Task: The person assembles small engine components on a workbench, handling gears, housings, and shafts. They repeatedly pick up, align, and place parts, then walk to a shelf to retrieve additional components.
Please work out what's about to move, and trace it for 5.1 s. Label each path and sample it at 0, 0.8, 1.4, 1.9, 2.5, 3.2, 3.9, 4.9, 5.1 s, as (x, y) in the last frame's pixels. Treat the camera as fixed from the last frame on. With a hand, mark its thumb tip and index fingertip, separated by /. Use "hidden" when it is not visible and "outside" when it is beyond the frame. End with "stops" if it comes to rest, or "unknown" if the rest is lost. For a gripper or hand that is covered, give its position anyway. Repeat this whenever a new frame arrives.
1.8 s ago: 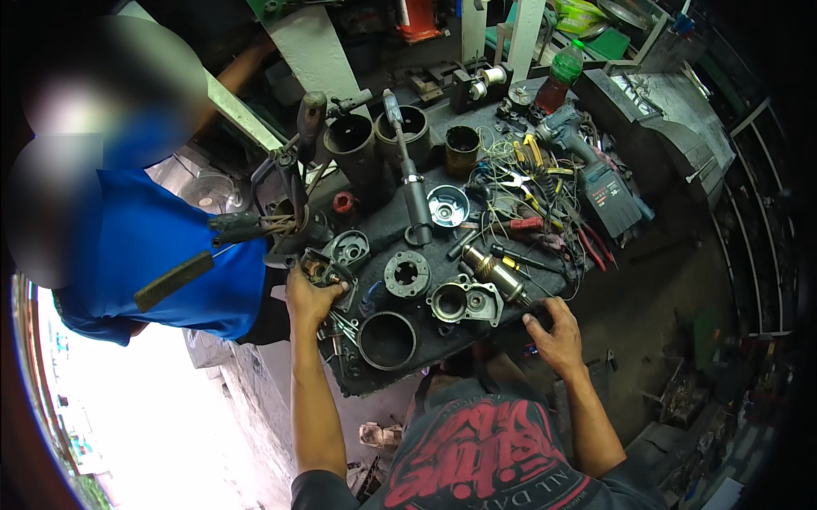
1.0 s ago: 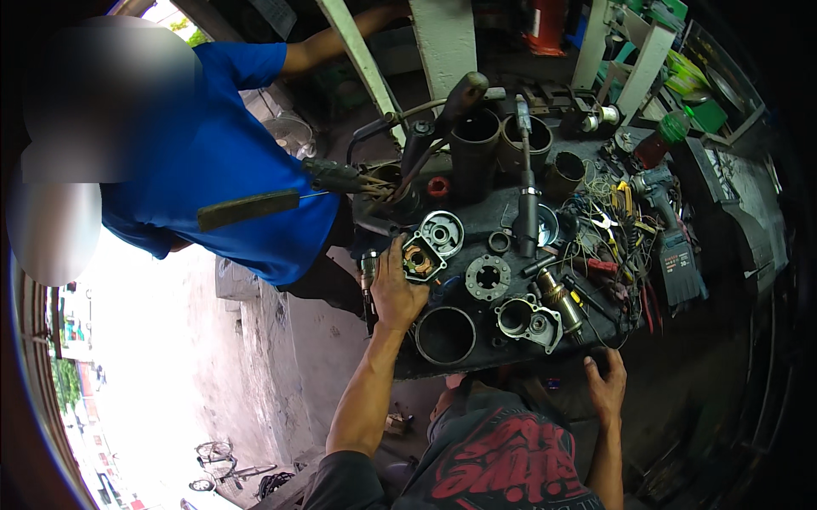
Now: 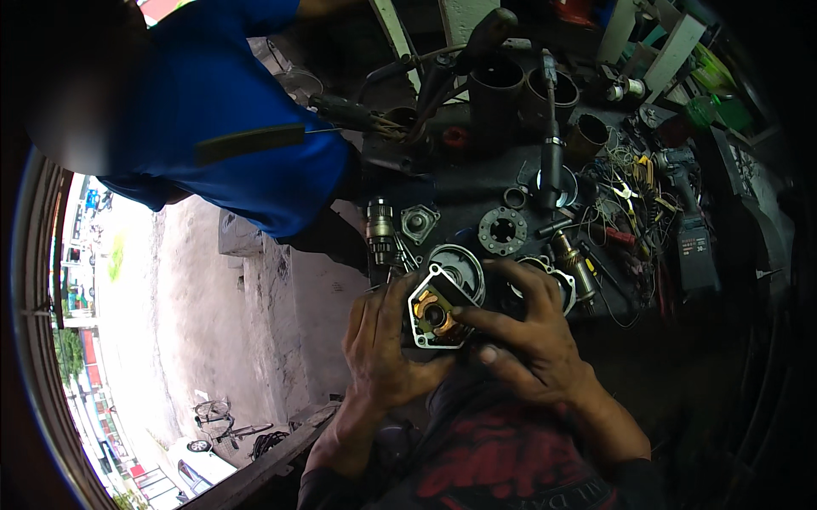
metal starter motor housing with copper contacts: (443, 298) (470, 310) (468, 311) (471, 310) (468, 310) (474, 310) (482, 317) (473, 296) (462, 291)
left hand: (454, 337)/(407, 272) (463, 344)/(438, 281) (464, 346)/(433, 278) (465, 349)/(439, 280) (472, 354)/(446, 298) (464, 356)/(435, 272) (470, 361)/(434, 269) (458, 335)/(425, 262) (446, 328)/(415, 255)
right hand: (484, 354)/(466, 315) (488, 351)/(481, 314) (480, 358)/(473, 327) (501, 355)/(496, 315) (502, 374)/(495, 337) (503, 373)/(499, 323) (506, 373)/(506, 320) (476, 367)/(474, 319) (460, 368)/(455, 323)

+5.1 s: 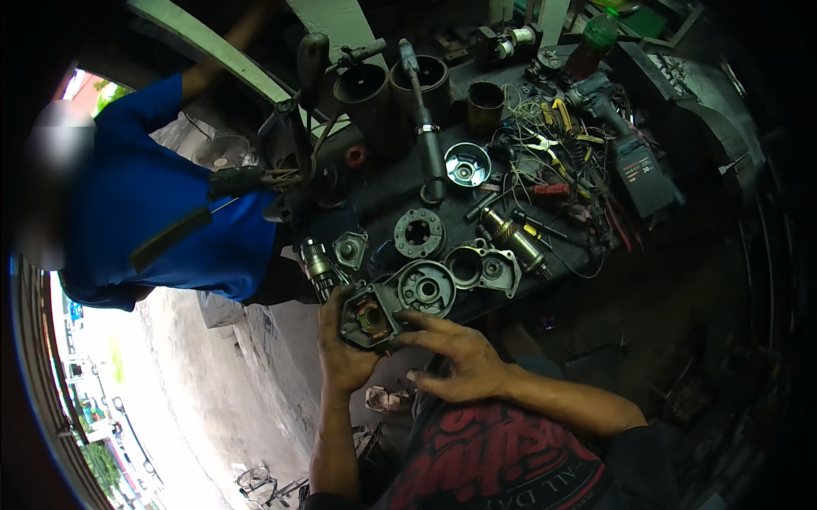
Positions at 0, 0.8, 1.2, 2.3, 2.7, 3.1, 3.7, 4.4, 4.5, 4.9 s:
metal starter motor housing with copper contacts: (394, 305) (448, 285) hidden hidden hidden hidden hidden hidden hidden hidden
left hand: (399, 342)/(346, 284) (350, 304)/(327, 254) (639, 291)/(657, 257) (749, 277)/(753, 265) (774, 256)/(774, 251) (776, 234)/(772, 223) (782, 228)/(782, 226) (778, 196)/(778, 187) (779, 199)/(782, 194) (782, 200)/(785, 194)
right hand: (415, 377)/(394, 337) (520, 329)/(521, 301) (622, 305)/(621, 287) (659, 334)/(659, 339) (699, 332)/(692, 337) (691, 330)/(687, 327) (718, 313)/(715, 313) (760, 262)/(757, 263) (753, 251)/(750, 249) (749, 252)/(749, 255)

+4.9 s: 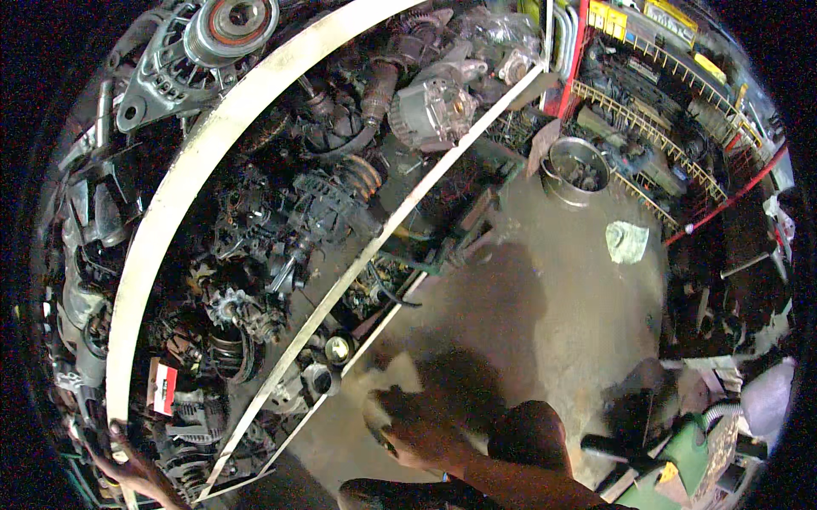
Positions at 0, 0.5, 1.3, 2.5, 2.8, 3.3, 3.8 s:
left hand: (108, 426)/(85, 432) (107, 421)/(94, 433) (112, 419)/(103, 425) (109, 411)/(99, 415) (115, 404)/(102, 412) (118, 403)/(83, 416) (116, 402)/(93, 404)
right hand: (395, 446)/(400, 434) (388, 413)/(387, 410) (407, 403)/(403, 385) (432, 376)/(428, 356) (432, 372)/(426, 354) (400, 423)/(392, 405) (396, 425)/(389, 407)

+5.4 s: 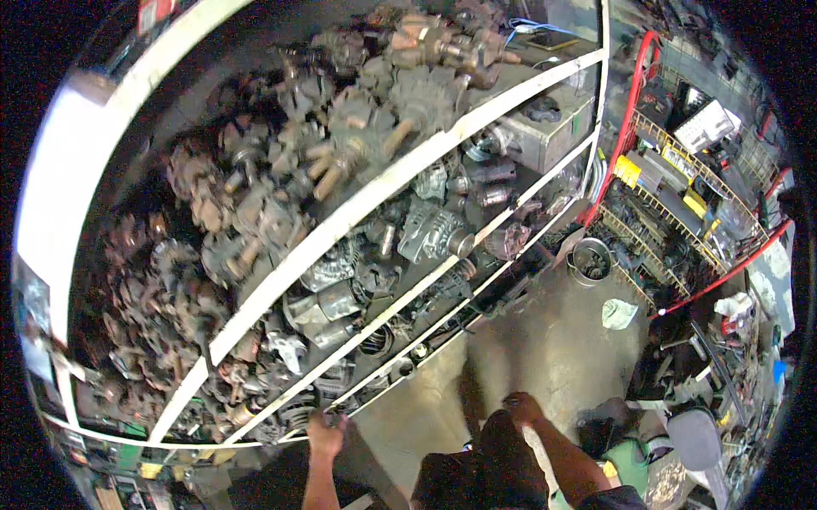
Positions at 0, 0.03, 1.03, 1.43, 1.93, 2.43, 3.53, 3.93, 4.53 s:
left hand: (342, 420)/(322, 407) (350, 432)/(330, 419) (256, 476)/(255, 470) (223, 499)/(227, 496) (209, 503)/(214, 503) (166, 484)/(171, 486) (151, 471)/(153, 469) (137, 462)/(138, 457) (64, 406)/(56, 401)
right hand: (498, 413)/(501, 406) (509, 412)/(511, 406) (315, 465)/(320, 456) (264, 479)/(266, 474) (245, 439)/(247, 432) (212, 445)/(217, 437) (173, 447)/(178, 445) (134, 437)/(137, 437) (85, 414)/(77, 408)

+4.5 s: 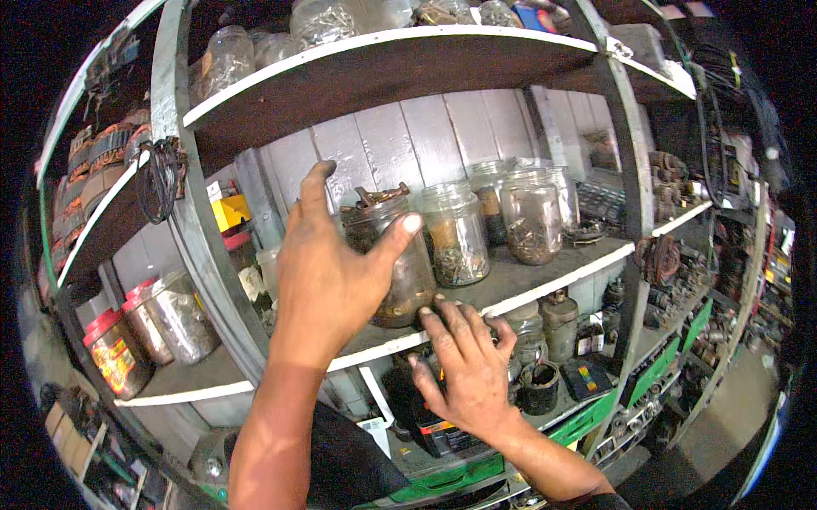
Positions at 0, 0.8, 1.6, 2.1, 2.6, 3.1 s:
glass jar full of brownish metal parts: (393, 261) (401, 260) (414, 257) (368, 272) (374, 269) hidden
left hand: (407, 223)/(320, 168) (393, 240)/(330, 181) (384, 226)/(308, 180) (314, 229)/(266, 197) unknown
right hand: (418, 363)/(429, 310) (469, 366)/(456, 327) (460, 371)/(450, 330) (433, 383)/(420, 342) (428, 418)/(431, 363) (633, 416)/(619, 410)

